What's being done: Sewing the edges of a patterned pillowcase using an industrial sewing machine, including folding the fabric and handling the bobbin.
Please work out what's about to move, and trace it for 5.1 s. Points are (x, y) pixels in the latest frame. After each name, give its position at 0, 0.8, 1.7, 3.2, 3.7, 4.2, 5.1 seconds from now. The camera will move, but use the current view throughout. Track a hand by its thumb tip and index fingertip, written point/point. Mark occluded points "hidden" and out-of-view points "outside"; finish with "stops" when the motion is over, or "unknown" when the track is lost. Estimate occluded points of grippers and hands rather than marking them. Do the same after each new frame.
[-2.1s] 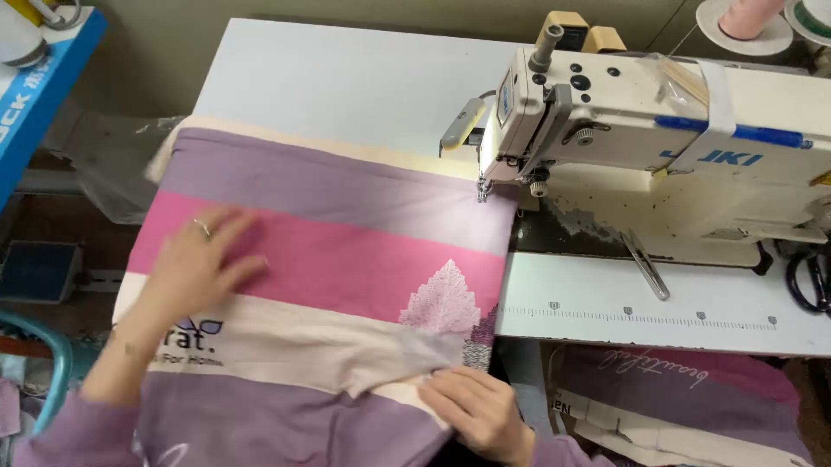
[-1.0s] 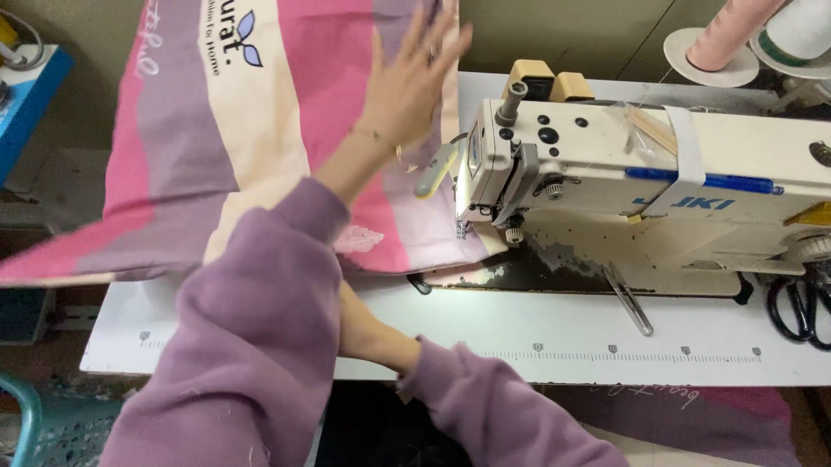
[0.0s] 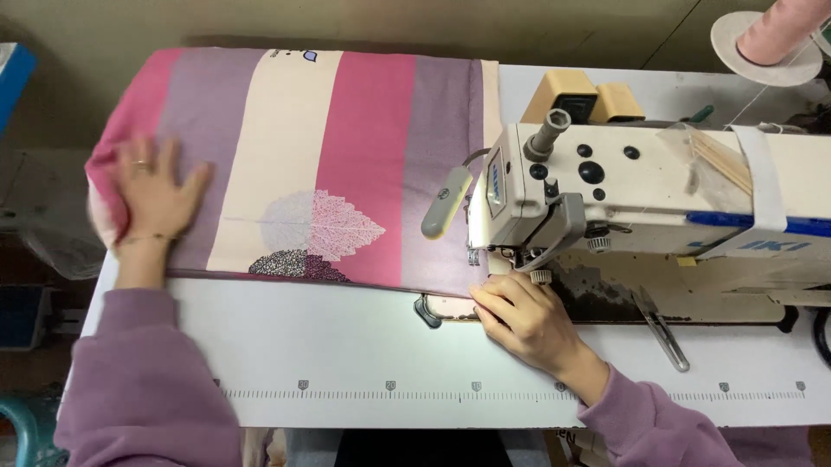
pink and purple striped pillowcase: (296, 166) (269, 197) (304, 425) (312, 395) (353, 332) (370, 259) (327, 248)
left hand: (206, 168)/(178, 141) (102, 231)/(77, 201) (160, 298)/(144, 255) (472, 225)/(463, 210) (480, 170)/(462, 171) (499, 113)/(475, 110) (297, 233)/(247, 189)
right hand: (478, 304)/(472, 290) (473, 331)/(470, 317) outside unknown

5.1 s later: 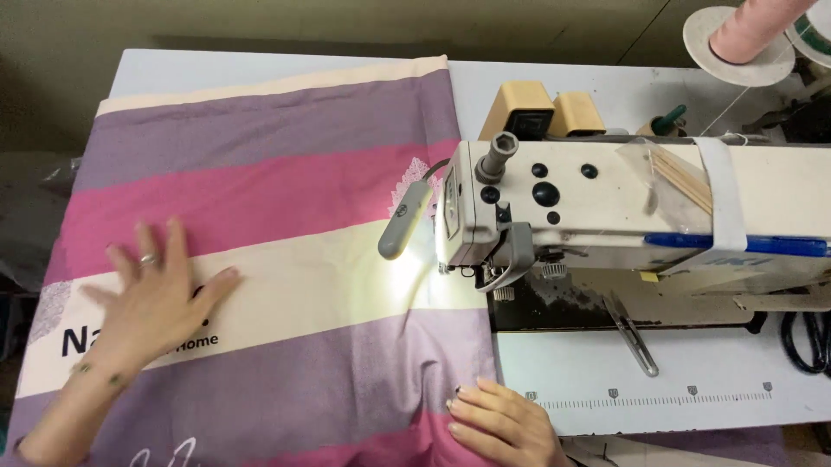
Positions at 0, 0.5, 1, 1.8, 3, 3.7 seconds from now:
pink and purple striped pillowcase: (273, 279) (265, 282) (268, 252) (260, 187) (244, 209) (249, 225)
left hand: (245, 260)/(191, 211) (361, 213)/(354, 173) (458, 186)/(460, 172) (476, 134)/(445, 94) (16, 311)/(42, 286) (20, 338)/(34, 304)
right hand: (478, 455)/(449, 421) outside (448, 446)/(438, 454) (431, 353)/(435, 321) (420, 401)/(421, 366) (255, 391)/(253, 335)

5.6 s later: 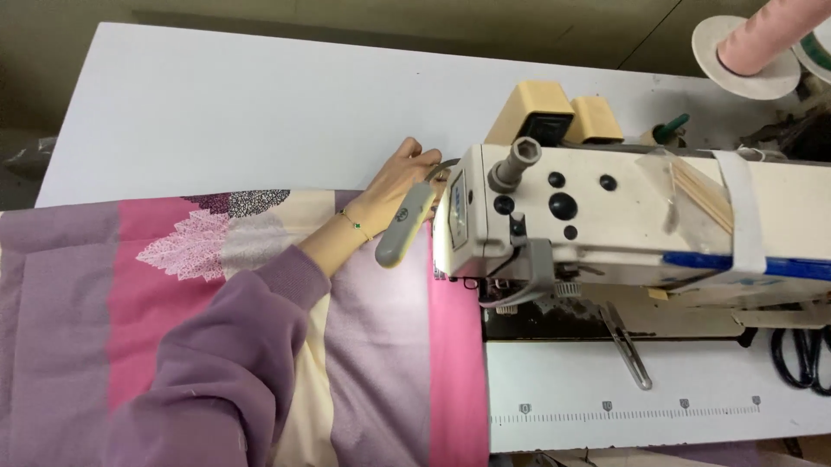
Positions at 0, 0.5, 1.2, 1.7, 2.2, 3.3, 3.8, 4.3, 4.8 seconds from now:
pink and purple striped pillowcase: (253, 344) (303, 297) (273, 300) outside (259, 347) (230, 319) (245, 237) (256, 209) (237, 291)
left hand: (439, 205)/(423, 197) (460, 128)/(434, 127) (388, 136)/(397, 93) (77, 351)/(28, 295) (64, 314)/(55, 267) (432, 163)/(431, 197) (462, 174)/(445, 147) (473, 125)/(441, 84) (325, 284)/(294, 215)

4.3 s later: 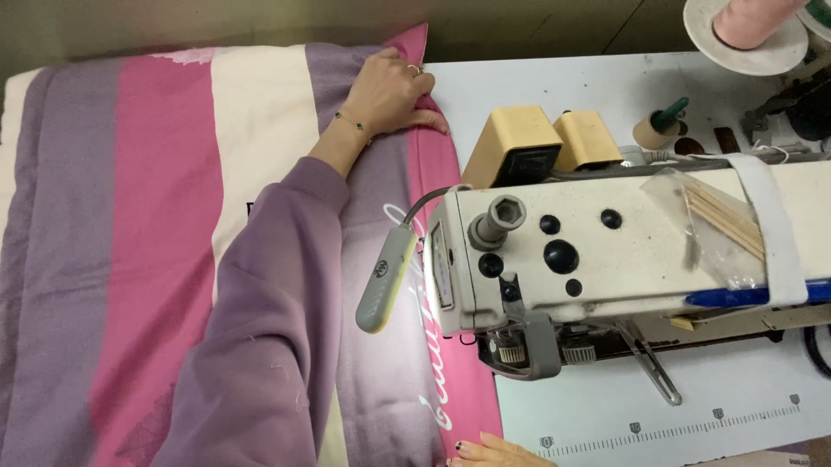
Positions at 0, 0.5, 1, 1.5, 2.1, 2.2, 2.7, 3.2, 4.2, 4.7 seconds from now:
pink and purple striped pillowcase: (227, 259) (207, 366) (200, 429) (193, 359) (215, 269) (214, 259) (211, 236) (201, 244) (167, 279) outside
left hand: (452, 134)/(412, 95) (310, 333)/(266, 265) (199, 309)/(196, 297) (441, 253)/(447, 220) (450, 187)/(416, 149) (449, 180)/(414, 137) (410, 125)/(411, 99) (48, 266)/outside outside outside
right hand: outside outside outside outside outside/(436, 445) outside/(435, 427) (420, 446)/(424, 381) (416, 448)/(421, 381) (310, 449)/(297, 391) outside

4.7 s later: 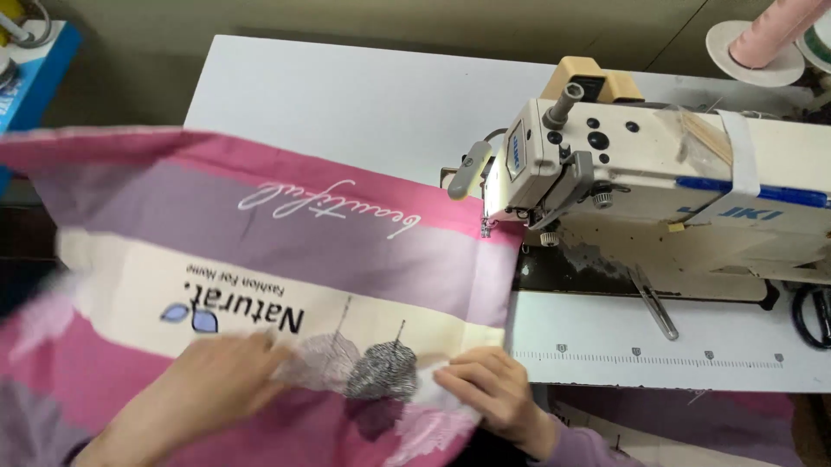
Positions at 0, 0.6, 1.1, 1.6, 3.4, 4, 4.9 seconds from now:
pink and purple striped pillowcase: (253, 305) (342, 306) (361, 270) (373, 259) hidden hidden hidden
pink and purple striped pillowcase: (675, 425) (675, 425) (675, 425) (675, 425) (721, 432) (730, 465) outside
left hand: (289, 375)/(294, 366) (483, 181)/(493, 170) (490, 153)/(489, 159) (507, 138)/(491, 139) outside/(473, 436) (706, 415)/(680, 393) outside
right hand: (451, 384)/(438, 376) (498, 404)/(486, 387) (505, 357)/(484, 343) (508, 342)/(489, 321) (681, 447)/outside outside outside

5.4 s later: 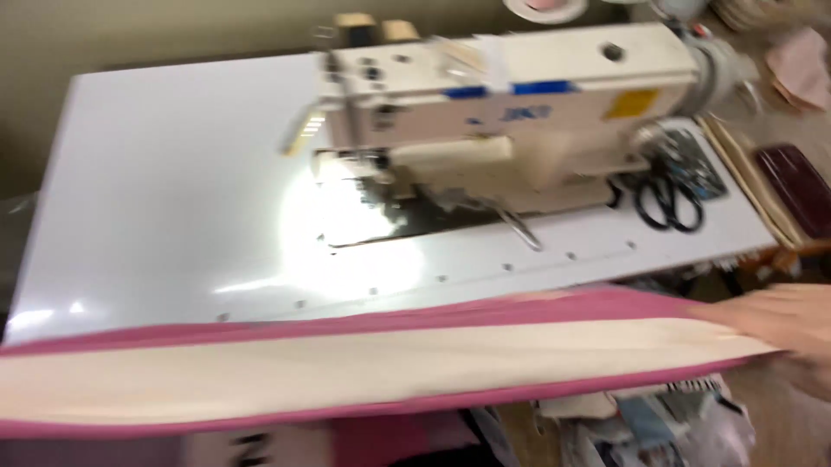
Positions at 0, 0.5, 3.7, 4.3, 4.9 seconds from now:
pink and purple striped pillowcase: (377, 376) outside (168, 243) (149, 194) (134, 183)
left hand: (77, 352)/(44, 296) outside (294, 106)/(272, 111) (288, 58)/(259, 51) (159, 152)/(107, 115)
right hand: (749, 354)/(693, 307) (48, 82)/(115, 20) (368, 309)/(348, 297) (330, 226)/(316, 227) (339, 254)/(322, 257)

